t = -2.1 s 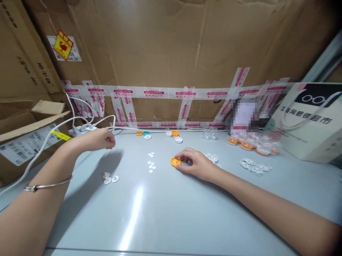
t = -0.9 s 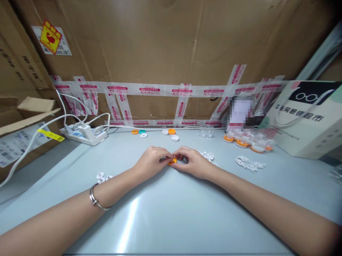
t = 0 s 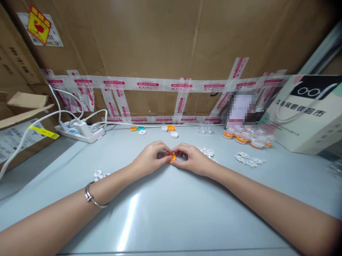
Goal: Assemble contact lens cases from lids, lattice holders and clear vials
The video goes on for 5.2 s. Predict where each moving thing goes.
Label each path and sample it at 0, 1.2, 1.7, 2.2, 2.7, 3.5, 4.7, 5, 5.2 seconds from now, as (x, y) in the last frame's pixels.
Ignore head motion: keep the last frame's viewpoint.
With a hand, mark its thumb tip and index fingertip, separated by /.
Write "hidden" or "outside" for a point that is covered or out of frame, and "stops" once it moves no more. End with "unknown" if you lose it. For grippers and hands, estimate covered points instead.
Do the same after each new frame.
small white gear: hidden hidden hidden hidden hidden hidden (145, 157) (160, 155) (165, 158)
left hand: (170, 156)/(172, 156) (161, 161)/(174, 160) (162, 161)/(173, 159) (160, 163)/(172, 160) (160, 165)/(172, 160) (157, 155)/(168, 151) (145, 158)/(146, 158) (159, 157)/(159, 155) (166, 159)/(166, 158)
right hand: (172, 162)/(169, 156) (179, 163)/(168, 160) (178, 162)/(167, 159) (177, 163)/(167, 161) (178, 162)/(168, 160) (178, 162)/(169, 156) (172, 163)/(168, 157) (170, 164)/(172, 157) (169, 163)/(173, 158)

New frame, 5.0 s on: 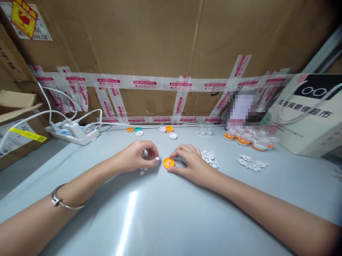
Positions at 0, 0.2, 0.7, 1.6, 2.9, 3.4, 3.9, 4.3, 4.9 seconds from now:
small white gear: (157, 159) (163, 162) (167, 162) (167, 165) (165, 163) stops
small white gear: hidden hidden hidden hidden (134, 170) (134, 170) (139, 169) (140, 162) (171, 156)
left hand: (156, 161)/(156, 160) (164, 164)/(164, 163) (168, 163)/(166, 161) (159, 170)/(162, 173) (142, 155)/(142, 156) (133, 172)/(134, 169) (139, 174)/(140, 170) (136, 163)/(141, 166) (168, 158)/(169, 155)
right hand: (168, 169)/(170, 162) (167, 168)/(171, 162) (167, 169)/(171, 162) (167, 170)/(172, 164) (170, 160)/(172, 155) (174, 159)/(173, 156) (176, 158)/(174, 156) (177, 157)/(174, 155) (177, 158)/(170, 157)

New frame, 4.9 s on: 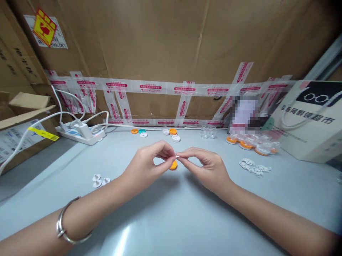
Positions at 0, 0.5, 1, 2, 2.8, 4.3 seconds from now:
small white gear: (176, 157) (177, 160) (175, 164) (175, 165) (177, 167) (174, 170)
left hand: (173, 159)/(174, 156) (173, 168)/(172, 163) (174, 168)/(175, 163) (174, 169)/(174, 164) (175, 171)/(176, 165) (172, 174)/(174, 167)
right hand: (181, 159)/(175, 158) (181, 161)/(178, 162) (180, 165)/(176, 166) (181, 167)/(175, 166) (182, 171)/(179, 173) (177, 131)/(175, 140)

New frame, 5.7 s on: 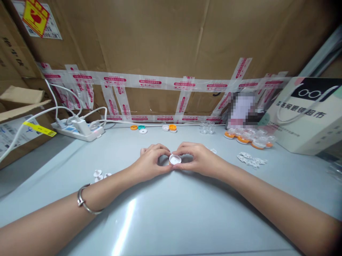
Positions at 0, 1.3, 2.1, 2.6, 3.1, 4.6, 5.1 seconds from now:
white round inner cap: (175, 159) (176, 159) (175, 160) (175, 160) (176, 152) (179, 152) (178, 155)
left hand: (175, 167)/(174, 159) (176, 166)/(176, 153) (174, 165)/(177, 160) (175, 165)/(176, 162) (179, 158)/(176, 154) (177, 158)/(183, 145) (175, 161)/(184, 154)
right hand: (175, 166)/(171, 160) (179, 169)/(175, 159) (177, 168)/(173, 160) (180, 167)/(176, 162) (178, 165)/(174, 153) (184, 148)/(179, 150) (181, 150)/(178, 153)

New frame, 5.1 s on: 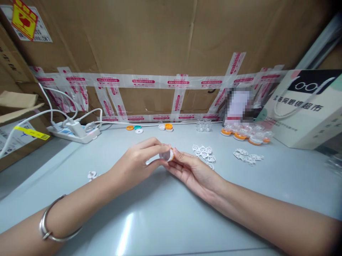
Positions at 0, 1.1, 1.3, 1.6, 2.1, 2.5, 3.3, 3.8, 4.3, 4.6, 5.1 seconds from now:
orange round lid: (172, 155) (168, 164) stops
white round inner cap: (167, 154) (168, 159) (168, 159) (167, 160) stops
white lattice lens holder: hidden hidden hidden hidden hidden hidden (195, 135) (163, 142) (157, 139) (157, 137) (169, 152)
white lattice basket cover: hidden hidden hidden hidden hidden (196, 149) (196, 149) (196, 149) (196, 149) (197, 148) (174, 149)
left hand: (165, 160)/(174, 152) (166, 165)/(171, 151) (164, 167)/(170, 155) (163, 158)/(165, 154) (167, 160)/(170, 158) (162, 151)/(164, 151) (164, 152)/(167, 143) (167, 147)/(167, 137) (162, 142)/(159, 138) (160, 140)/(159, 136) (172, 158)/(175, 151)
right hand: (172, 149)/(169, 152) (170, 162)/(167, 157) (170, 162)/(167, 156) (170, 163)/(166, 155) (170, 161)/(166, 154) (240, 142)/(240, 141) (202, 127)/(204, 126) (173, 143)/(173, 140) (199, 136)/(201, 137) (194, 148)/(196, 147) (173, 143)/(179, 142)

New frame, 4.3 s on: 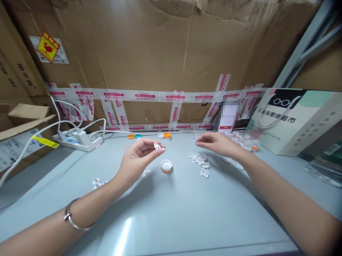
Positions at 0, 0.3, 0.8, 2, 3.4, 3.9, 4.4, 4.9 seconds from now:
white lattice lens holder: (158, 147) (158, 146) (168, 159) (168, 153) (168, 153) (179, 141) (198, 130) (196, 130)
white lattice basket cover: (192, 156) (192, 155) (172, 156) (169, 153) (169, 151) (180, 139) (199, 128) (198, 129)
left hand: (162, 150)/(160, 146) (160, 148)/(160, 145) (170, 164)/(173, 157) (166, 157)/(169, 153) (167, 158)/(171, 151) (173, 161)/(173, 149) (192, 158)/(203, 159) (181, 148)/(188, 146)
right hand: (194, 145)/(196, 145) (190, 155)/(192, 155) (171, 151)/(176, 150) (172, 151)/(171, 150) (169, 152)/(170, 146) (182, 138)/(182, 137) (200, 127)/(200, 127) (199, 128)/(199, 127)

